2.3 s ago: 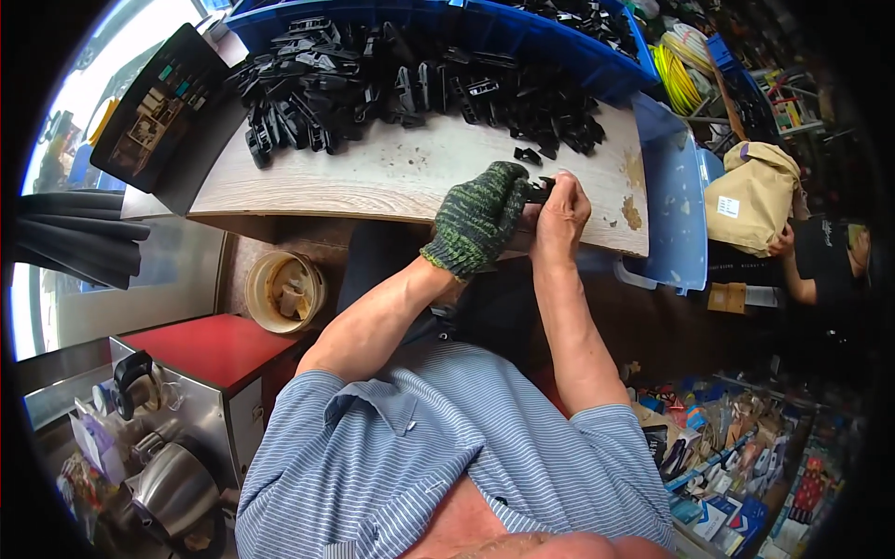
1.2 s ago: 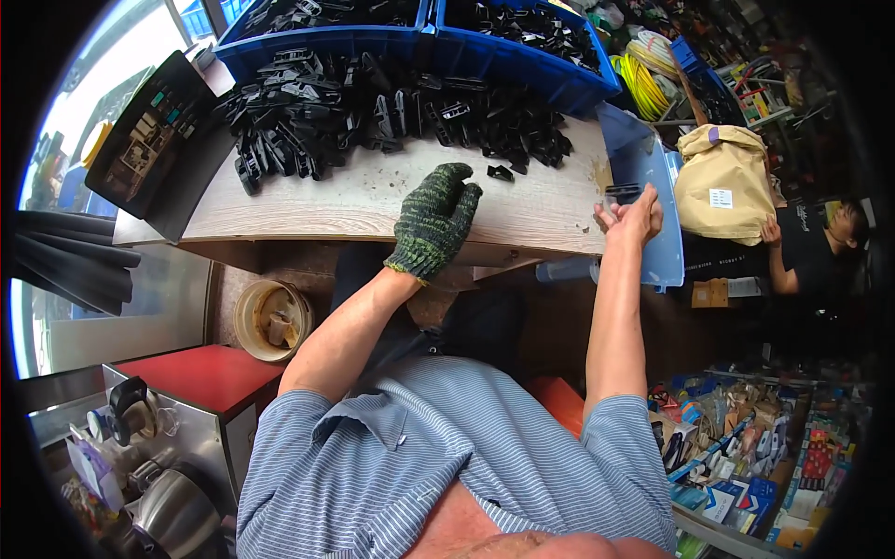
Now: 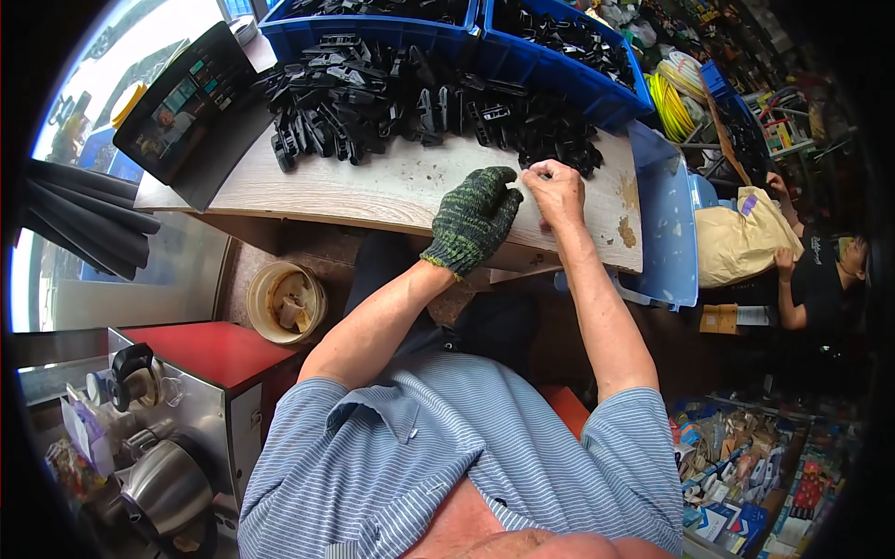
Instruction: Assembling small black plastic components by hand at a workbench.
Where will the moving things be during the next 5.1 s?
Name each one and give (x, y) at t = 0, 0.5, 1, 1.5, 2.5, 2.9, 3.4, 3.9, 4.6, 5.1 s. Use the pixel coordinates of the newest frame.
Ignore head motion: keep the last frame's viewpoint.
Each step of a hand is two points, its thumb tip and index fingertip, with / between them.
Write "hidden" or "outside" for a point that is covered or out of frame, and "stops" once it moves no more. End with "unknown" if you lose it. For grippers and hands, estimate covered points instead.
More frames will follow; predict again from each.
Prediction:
small black plastic insert: (540, 173) (527, 181) (512, 189) (525, 189) (540, 189) hidden hidden hidden hidden hidden
black plastic clip: hidden hidden hidden (468, 170) (533, 204) (536, 196) (607, 205) (649, 214) (645, 203) (645, 203)
small black plastic insert: hidden hidden hidden hidden hidden hidden hidden hidden (563, 175) (540, 178)
left hand: (510, 197)/(510, 174) (515, 190)/(518, 171) (496, 169)/(489, 156) (456, 172)/(460, 152) (512, 207)/(511, 196) (519, 192)/(516, 179) (544, 213)/(534, 190) (392, 169)/(398, 144) (457, 188)/(472, 166) (485, 194)/(497, 164)
right hand: (525, 173)/(530, 175) (526, 181)/(521, 190) (520, 180)/(515, 195) (537, 178)/(523, 191) (564, 181)/(544, 189) (547, 183)/(537, 203) (553, 189)/(545, 206) (664, 208)/(654, 212) (540, 174)/(552, 174) (534, 184)/(536, 190)

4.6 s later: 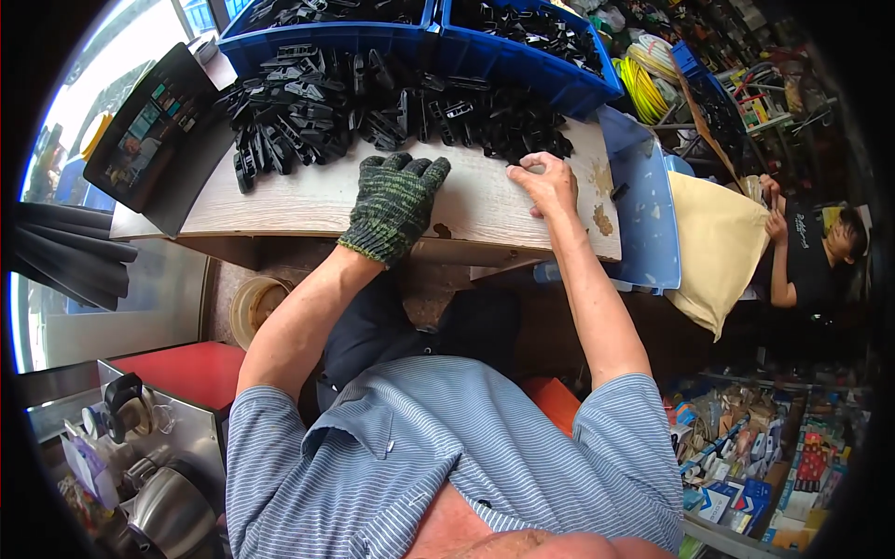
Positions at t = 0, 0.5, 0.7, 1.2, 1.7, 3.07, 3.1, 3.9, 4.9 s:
black plastic clip: (348, 178) (348, 178) (348, 178) (402, 181) (460, 187) (507, 207) (511, 205) (610, 190) (597, 135)
small black plastic insert: (536, 168) (512, 173) (500, 196) (497, 199) (509, 196) hidden hidden hidden hidden
left hand: (426, 190)/(440, 165) (454, 194)/(463, 162) (474, 208)/(484, 181) (455, 198)/(453, 170) (446, 200)/(442, 191) (496, 199)/(491, 190) (506, 200)/(499, 188) (511, 204)/(505, 180) (524, 199)/(510, 172)
right hand: (512, 169)/(525, 167) (505, 180)/(508, 185) (482, 196)/(480, 201) (504, 192)/(500, 211) (518, 188)/(508, 203) (530, 192)/(514, 208) (531, 193)/(516, 209) (630, 179)/(622, 186) (537, 166)/(538, 176)

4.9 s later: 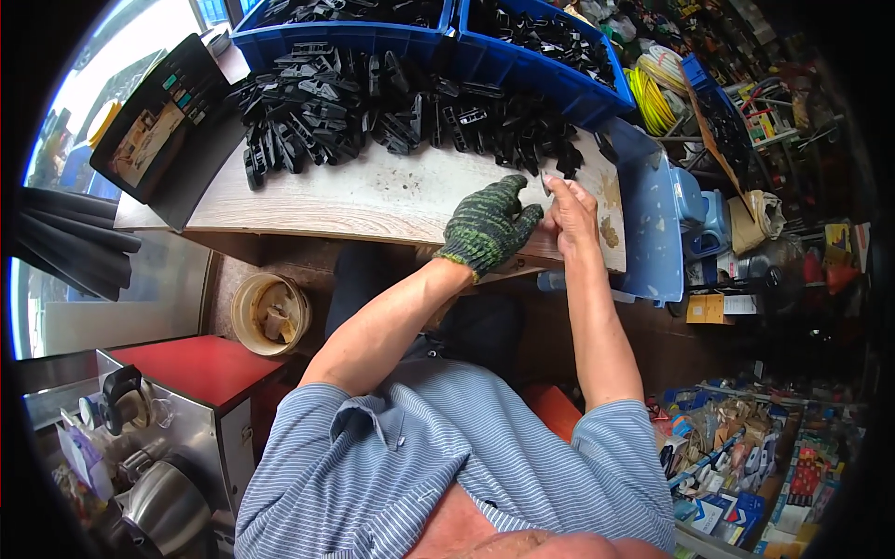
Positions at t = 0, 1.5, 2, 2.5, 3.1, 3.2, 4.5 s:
small black plastic insert: (547, 186) (533, 203) (535, 202) (540, 205) hidden hidden hidden
black plastic clip: hidden hidden (457, 179) (532, 216) (542, 221) (533, 216) hidden
left hand: (534, 209)/(521, 181) (456, 194)/(470, 178) (452, 191)/(450, 177) (512, 210)/(516, 203) (528, 210)/(523, 194) (521, 213)/(516, 193) (444, 192)/(421, 172)
right hand: (547, 176)/(548, 186) (546, 188)/(538, 213) (553, 188)/(537, 210) (557, 197)/(537, 205) (558, 205)/(546, 222) (554, 204)/(541, 218) (577, 170)/(586, 180)

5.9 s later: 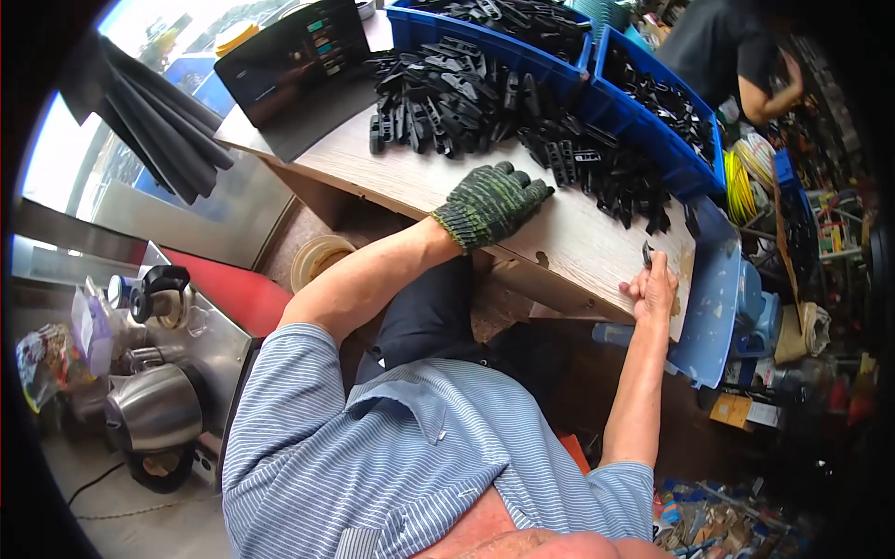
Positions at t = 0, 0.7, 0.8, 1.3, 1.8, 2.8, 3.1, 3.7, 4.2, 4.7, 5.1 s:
black plastic clip: (545, 193) (527, 189) (527, 189) (527, 189) (547, 198) (599, 253) (632, 261) (683, 275) hidden hidden hidden
small black plastic insert: (647, 254) (606, 242) (610, 243) (608, 246) (606, 248) hidden hidden hidden hidden hidden hidden
black plastic clip: hidden hidden hidden hidden hidden (518, 157) (518, 157) (522, 162) (530, 193) (544, 200) (531, 197)
left hand: (531, 208)/(543, 188) (593, 248)/(602, 222) (591, 253)/(603, 230) (587, 225)/(585, 214) (535, 203)/(526, 193) (591, 243)/(595, 225) (605, 256)/(609, 232) (523, 176)/(514, 152) (528, 195)/(527, 185) (550, 205)/(547, 180) (589, 248)/(588, 226)
right hand: (655, 246)/(648, 269) (616, 237)/(607, 256) (615, 236)/(603, 254) (599, 232)/(586, 243) (618, 238)/(603, 255) (617, 246)/(604, 264) (620, 247)/(610, 265) (706, 272)/(691, 281) (648, 224)/(656, 240) (652, 225)/(651, 237) (595, 228)/(590, 236)

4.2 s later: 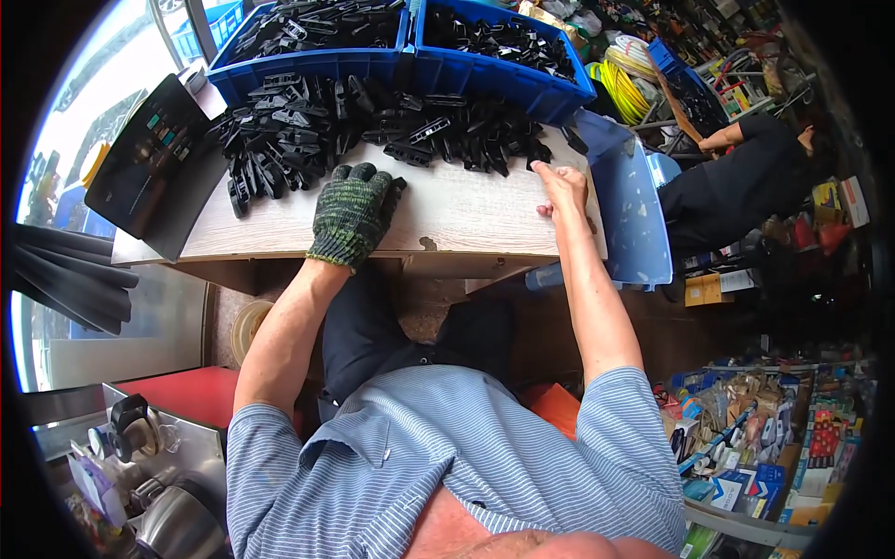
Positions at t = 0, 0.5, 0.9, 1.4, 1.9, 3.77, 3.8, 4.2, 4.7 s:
black plastic clip: (397, 186) (412, 187) (398, 190) (434, 202) (473, 215) (576, 181) (586, 184) hidden hidden
small black plastic insert: hidden hidden (473, 190) (475, 206) (494, 202) hidden hidden hidden hidden
black plastic clip: hidden hidden hidden (406, 154) (406, 154) (415, 168) (418, 167) (397, 173) (409, 180)
left hand: (394, 189)/(390, 180) (417, 190)/(405, 168) (474, 212)/(466, 192) (450, 205)/(436, 184) (461, 218)/(459, 208) (401, 169)/(405, 157) (403, 172)/(407, 159) (402, 172)/(396, 149) (403, 180)/(392, 173)
right hand: (532, 162)/(547, 173) (536, 162)/(541, 173) (475, 190)/(473, 200) (479, 193)/(477, 214) (510, 192)/(495, 209) (588, 179)/(573, 195) (604, 181)/(591, 194) (532, 170)/(539, 176) (497, 169)/(510, 171)

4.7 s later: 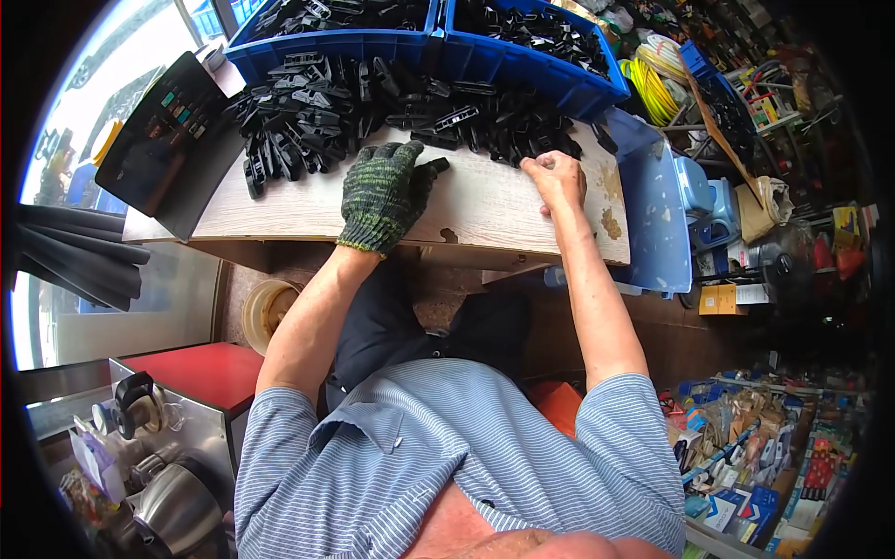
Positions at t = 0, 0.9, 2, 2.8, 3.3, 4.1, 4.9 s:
black plastic clip: (434, 168) (425, 171) (510, 206) (553, 193) hidden hidden hidden
small black plastic insert: (545, 162) hidden (517, 193) hidden hidden hidden hidden
black plastic clip: (435, 138) (435, 138) (435, 138) hidden hidden (451, 161) (447, 166)
small black plastic insert: hidden hidden hidden hidden hidden (533, 165) (503, 177)
left hand: (427, 168)/(417, 159) (496, 177)/(493, 166) (491, 209)/(490, 199) (451, 154)/(446, 135) (426, 138)/(416, 131) (440, 143)/(419, 140) (500, 201)/(494, 179)
right hand: (525, 162)/(537, 165) (509, 180)/(502, 192) (535, 182)/(517, 198) (574, 179)/(560, 198) (562, 161)/(563, 176) (530, 156)/(534, 166) (501, 179)/(503, 193)

